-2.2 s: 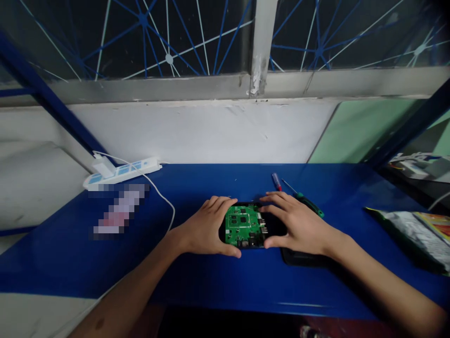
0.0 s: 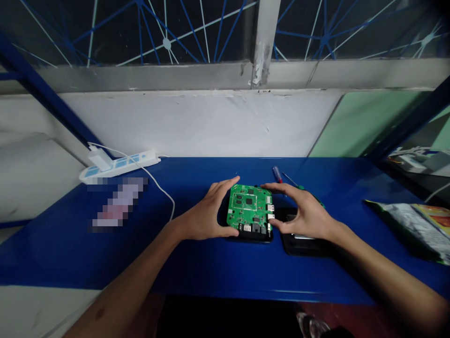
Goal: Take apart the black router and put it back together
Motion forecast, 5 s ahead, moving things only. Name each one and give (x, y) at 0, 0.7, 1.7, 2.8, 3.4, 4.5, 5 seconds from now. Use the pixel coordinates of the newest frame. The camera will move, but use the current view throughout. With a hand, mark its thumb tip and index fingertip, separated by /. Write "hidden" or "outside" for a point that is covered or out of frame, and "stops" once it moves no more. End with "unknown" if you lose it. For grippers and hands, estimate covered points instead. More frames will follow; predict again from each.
green circuit board: (250, 210) (250, 204) (249, 205) (246, 211) (251, 194) (250, 200) (251, 200)
left hand: (240, 236)/(239, 178) (241, 228)/(242, 179) (241, 230)/(245, 182) (257, 247)/(232, 173) (247, 220)/(225, 167) (242, 223)/(238, 176) (242, 223)/(238, 178)
right hand: (273, 220)/(264, 186) (263, 233)/(263, 180) (259, 231)/(259, 181) (255, 248)/(258, 181) (261, 222)/(273, 167) (264, 226)/(273, 170) (264, 226)/(273, 171)

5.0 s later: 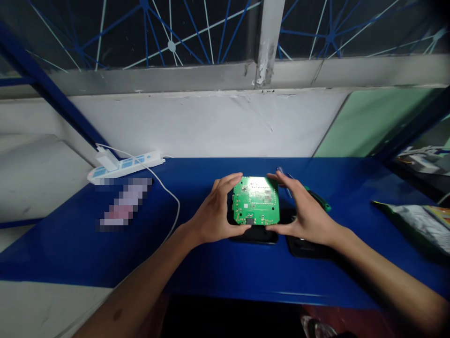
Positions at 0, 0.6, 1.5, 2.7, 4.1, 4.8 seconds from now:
green circuit board: (255, 201) (254, 202) (254, 208) (252, 205) (252, 212) (252, 217)
left hand: (247, 224)/(243, 179) (246, 222)/(245, 180) (255, 239)/(241, 177) (245, 227)/(250, 181) (241, 242)/(245, 182) (241, 251)/(243, 185)
right hand: (268, 227)/(278, 172) (266, 227)/(272, 177) (262, 248)/(270, 177) (266, 232)/(264, 182) (275, 225)/(270, 177) (275, 227)/(267, 182)

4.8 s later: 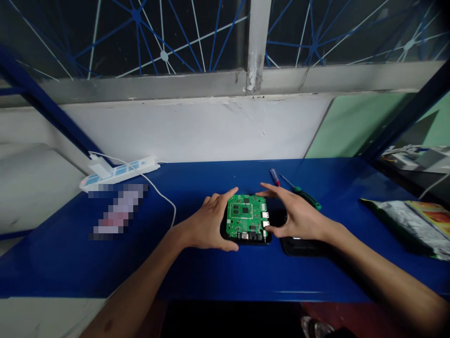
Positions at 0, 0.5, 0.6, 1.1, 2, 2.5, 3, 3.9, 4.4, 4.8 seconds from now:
green circuit board: (247, 218) (246, 219) (246, 219) (246, 222) (247, 239) stops
black router cover with label: (304, 245) (304, 245) (304, 245) (304, 245) (304, 245) (302, 238) (265, 209) (241, 207) stops
left hand: (237, 253)/(237, 187) (237, 253)/(240, 198) (236, 253)/(240, 199) (238, 253)/(240, 205) (237, 254)/(240, 211) (238, 254)/(242, 208) (243, 244)/(234, 185) (239, 229)/(234, 182) stops
right hand: (269, 227)/(260, 183) (269, 230)/(259, 185) (268, 230)/(258, 185) (266, 229)/(255, 191) (301, 221)/(290, 184) (325, 263)/(297, 207) (288, 228)/(281, 169) (255, 232)/(251, 178) (258, 232)/(254, 177) (258, 229)/(256, 176)

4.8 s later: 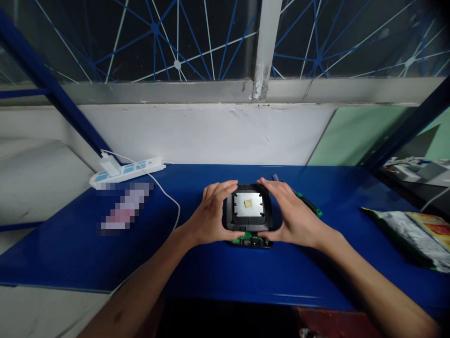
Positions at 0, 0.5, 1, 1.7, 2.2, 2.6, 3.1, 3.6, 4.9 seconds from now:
black router cover with label: (248, 207) (257, 205) (254, 201) (250, 203) (251, 207) (245, 208) (246, 214) (248, 222) (245, 224)
left hand: (241, 230)/(238, 188) (255, 232)/(265, 186) (258, 241)/(243, 174) (243, 227)/(239, 174) (240, 230)/(243, 179) (239, 230)/(240, 178) (241, 241)/(239, 186) (243, 249)/(243, 196) (244, 255)/(249, 199)
right hand: (260, 233)/(260, 180) (258, 234)/(266, 178) (255, 251)/(262, 177) (258, 232)/(268, 173) (260, 234)/(269, 173) (260, 232)/(270, 172) (263, 242)/(260, 181) (265, 248)/(255, 189) (262, 254)/(252, 194)

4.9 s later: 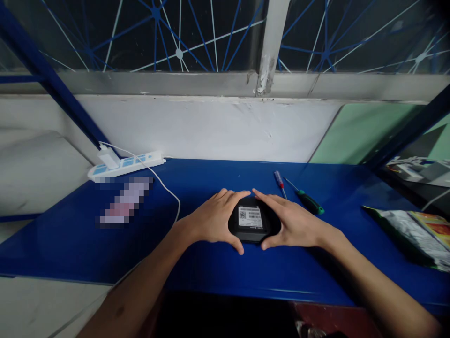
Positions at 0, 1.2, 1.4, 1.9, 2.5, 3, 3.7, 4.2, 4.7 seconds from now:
small screwdriver with clear purple and red handle: (280, 182) (280, 182) (280, 182) (276, 177) (274, 162) (251, 178) (252, 176) (276, 185) (280, 185)
left hand: (245, 250)/(251, 195) (245, 250)/(244, 198) (245, 250)/(246, 201) (243, 256)/(249, 208) (244, 257)/(248, 210) (248, 258)/(248, 209) (248, 259)/(248, 208) (244, 254)/(245, 207) (240, 250)/(244, 207)
right hand: (263, 250)/(254, 190) (259, 242)/(252, 190) (267, 197)/(266, 180) (276, 177)/(284, 170) (280, 158)/(284, 146) (261, 176)/(274, 171) (266, 173)/(279, 169) (290, 176)/(298, 169) (288, 177)/(295, 169)

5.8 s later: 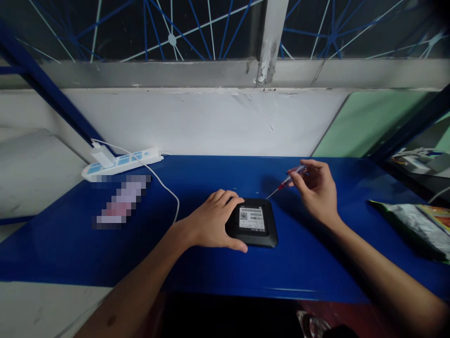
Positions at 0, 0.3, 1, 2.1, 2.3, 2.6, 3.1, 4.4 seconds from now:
small screwdriver with clear purple and red handle: (288, 180) (283, 180) (281, 180) (285, 193) (284, 194) (283, 195) (282, 181) (265, 179)
left hand: (244, 250)/(246, 203) (243, 252)/(246, 203) (245, 253)/(246, 203) (250, 244)/(247, 197) (250, 244)/(247, 197) (251, 245)/(247, 197) (249, 248)/(247, 199) (248, 252)/(249, 202)
right hand: (291, 174)/(300, 163) (287, 176)/(298, 167) (285, 177)/(295, 167) (289, 179)/(293, 169) (287, 180)/(291, 170) (284, 183)/(289, 172) (291, 175)/(301, 168) (271, 177)/(282, 173)

